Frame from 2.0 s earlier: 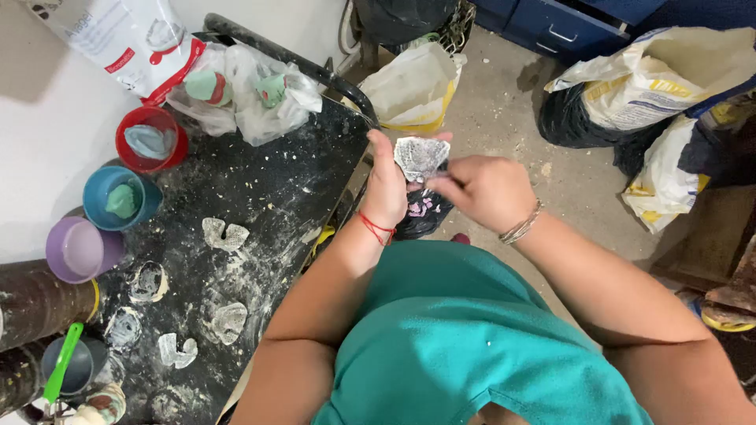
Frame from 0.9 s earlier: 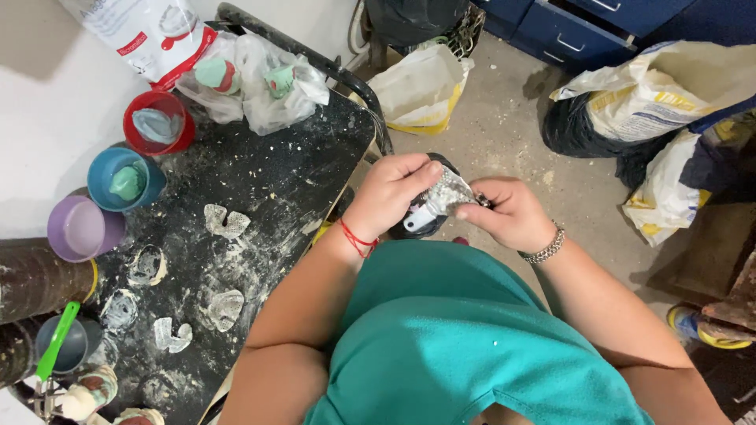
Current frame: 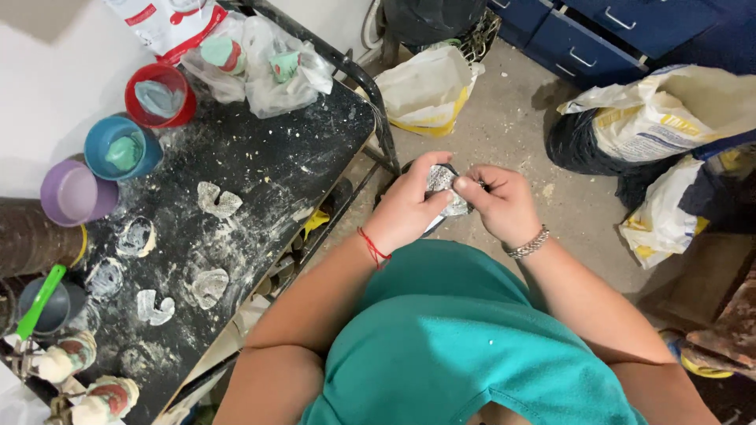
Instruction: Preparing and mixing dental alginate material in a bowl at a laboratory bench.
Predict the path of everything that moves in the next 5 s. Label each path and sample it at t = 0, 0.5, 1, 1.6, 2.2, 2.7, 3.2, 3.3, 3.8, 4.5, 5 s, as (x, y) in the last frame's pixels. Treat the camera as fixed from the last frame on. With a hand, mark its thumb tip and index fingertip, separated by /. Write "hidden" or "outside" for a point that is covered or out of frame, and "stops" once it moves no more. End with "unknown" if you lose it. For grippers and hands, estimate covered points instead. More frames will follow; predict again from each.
perforated metal upper impression tray: (445, 189) (410, 213) (263, 247) (127, 231) (118, 250) stops
thin metal carving tool: (484, 185) (479, 160) (355, 189) (263, 193) (327, 125) (312, 145) (283, 142) (297, 135) stops
U-shaped metal lower impression tray: (217, 202) (217, 202) (217, 202) (217, 202) (217, 202) (217, 202) (217, 202) (217, 202) (226, 220) (217, 240) (202, 249)
U-shaped metal lower impression tray: (154, 309) (154, 309) (154, 309) (154, 309) (154, 309) (154, 309) (154, 309) (154, 309) (145, 304) (151, 239) hidden
left hand: (449, 191)/(445, 152) (437, 201)/(416, 183) (296, 243)/(293, 234) (182, 236)/(185, 225) (227, 235)/(209, 210) (227, 260)/(232, 256) (193, 320)/(182, 311) (172, 325)/(157, 319) (149, 316)/(133, 311) (163, 263)/(132, 248) (111, 219)/(92, 208)
right hand: (457, 181)/(466, 195) (470, 172)/(479, 177) (357, 201)/(360, 194) (264, 215)/(265, 224) (304, 131)/(301, 141) (311, 159)/(319, 146) (296, 152)/(274, 145) (262, 179)/(245, 181) (221, 228)/(224, 219) (210, 235)/(206, 230) (188, 228)/(184, 229)

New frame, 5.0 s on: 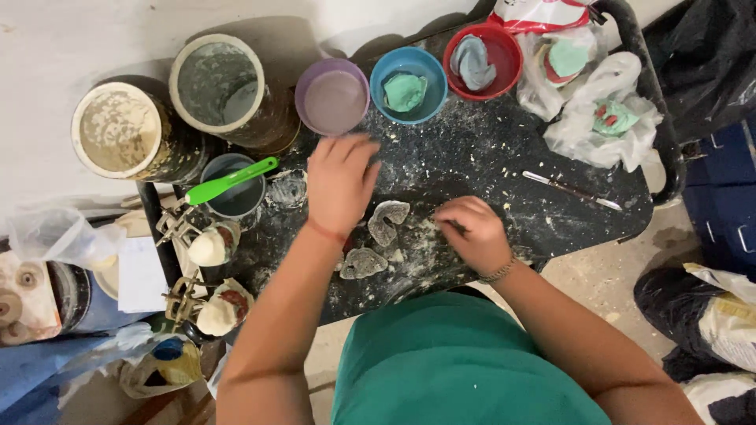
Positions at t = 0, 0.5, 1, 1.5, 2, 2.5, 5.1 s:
left hand: (377, 165)/(378, 147) (391, 94)/(404, 82) (407, 95)/(399, 38) (395, 95)/(405, 67) (449, 61)/(460, 62) (417, 67)/(432, 80) outside
right hand: (436, 220)/(435, 219) (483, 215)/(482, 212) (497, 205)/(493, 201) (503, 207)/(499, 202) (521, 210)/(518, 207) (524, 214)/(521, 213) outside

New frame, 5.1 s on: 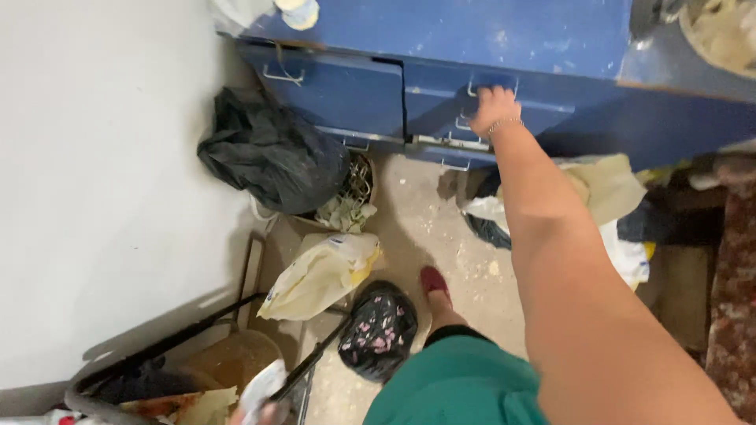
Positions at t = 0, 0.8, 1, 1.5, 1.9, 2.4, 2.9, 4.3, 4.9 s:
U-shaped metal lower impression tray: (262, 390) (404, 229) (393, 236) (384, 235) (393, 235) (406, 212) (454, 157) (432, 267) (429, 261)
blue drawer with metal handle: (494, 94) (489, 153) (493, 148) stops
left hand: (283, 389)/(282, 385) (401, 253)/(389, 227) (396, 261)/(382, 235) (388, 254)/(373, 236) (394, 254)/(381, 236) (411, 228)/(400, 214) (435, 169)/(432, 156) (418, 268)/(417, 281) (414, 264)/(413, 275)
right hand: (470, 121)/(481, 92) (458, 241)/(458, 216) (464, 200)/(464, 195) (490, 144)/(476, 116) (449, 152)/(452, 143) (459, 152)/(465, 151) (493, 156)/(499, 155) (448, 142)/(456, 150) (435, 169)/(433, 163)

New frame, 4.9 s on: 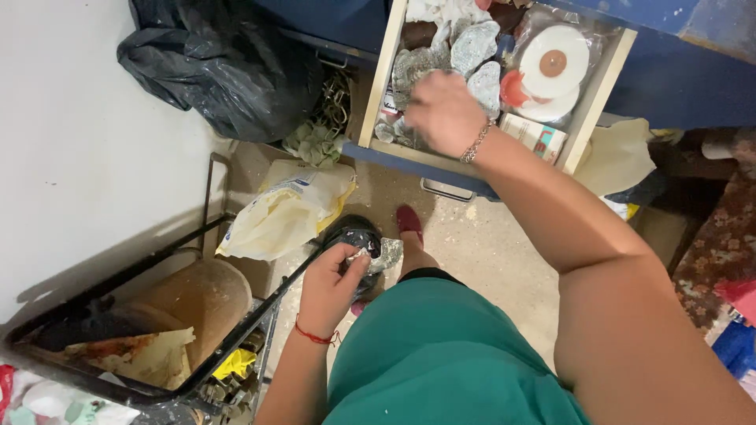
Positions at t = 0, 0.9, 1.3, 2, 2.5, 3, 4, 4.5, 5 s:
U-shaped metal lower impression tray: (383, 255) (383, 228) (451, 142) outside outside outside outside outside outside
U-shaped metal lower impression tray: hidden (457, 136) (484, 154) outside hidden hidden hidden hidden hidden
left hand: (364, 258)/(362, 269) (368, 229)/(364, 228) (400, 140)/(403, 133) outside outside outside outside outside outside
right hand: (410, 128)/(408, 120) (467, 143)/(470, 140) (511, 137)/(506, 149) outside outside outside outside outside (155, 411)/(136, 417)

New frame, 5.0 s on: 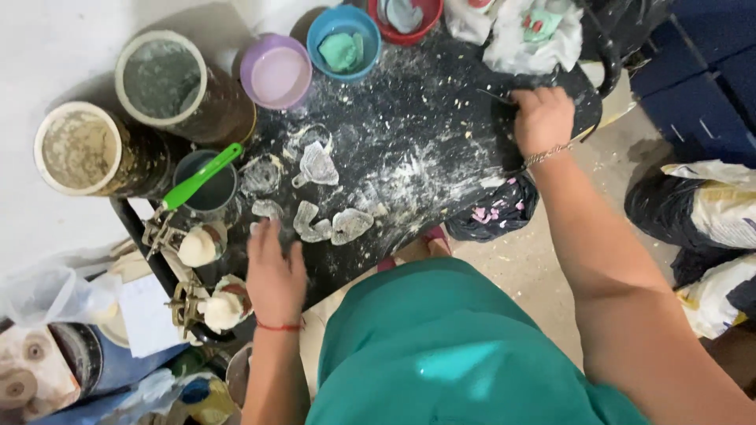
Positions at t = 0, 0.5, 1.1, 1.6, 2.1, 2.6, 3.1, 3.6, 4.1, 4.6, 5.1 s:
left hand: (297, 245)/(277, 220) (357, 238)/(365, 215) (415, 242)/(419, 222) (593, 202)/(592, 211) (730, 164)/(715, 152) outside (737, 200)/(740, 185) (647, 194)/(638, 183) outside outside outside
right hand: (522, 110)/(516, 97) (536, 109)/(532, 91) (642, 212)/(645, 206) outside outside outside outside outside outside outside outside

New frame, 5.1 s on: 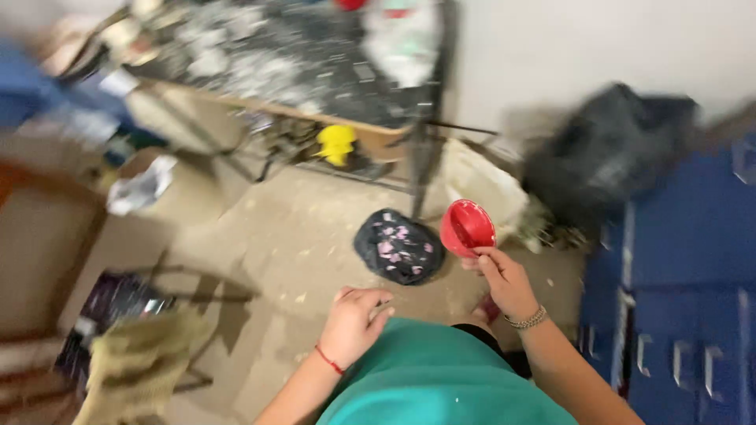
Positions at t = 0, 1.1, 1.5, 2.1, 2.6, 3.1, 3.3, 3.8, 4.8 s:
empty red mixing bowl: (468, 228) (275, 38) (281, 50) (281, 50) (281, 50) (281, 50) (281, 50) (281, 50) hidden
white and red alginate bag: outside outside outside outside outside outside outside (151, 16) outside
left hand: (393, 311)/(392, 300) (167, 213)/(170, 209) (178, 115)/(183, 113) outside outside outside outside outside outside
right hand: (484, 257)/(473, 251) (259, 68)/(269, 58) (298, 72)/(302, 73) (318, 155)/(331, 137) (352, 187)/(364, 176) (349, 121)/(350, 115) (284, 50)/(279, 38) outside (145, 29)/(162, 4)

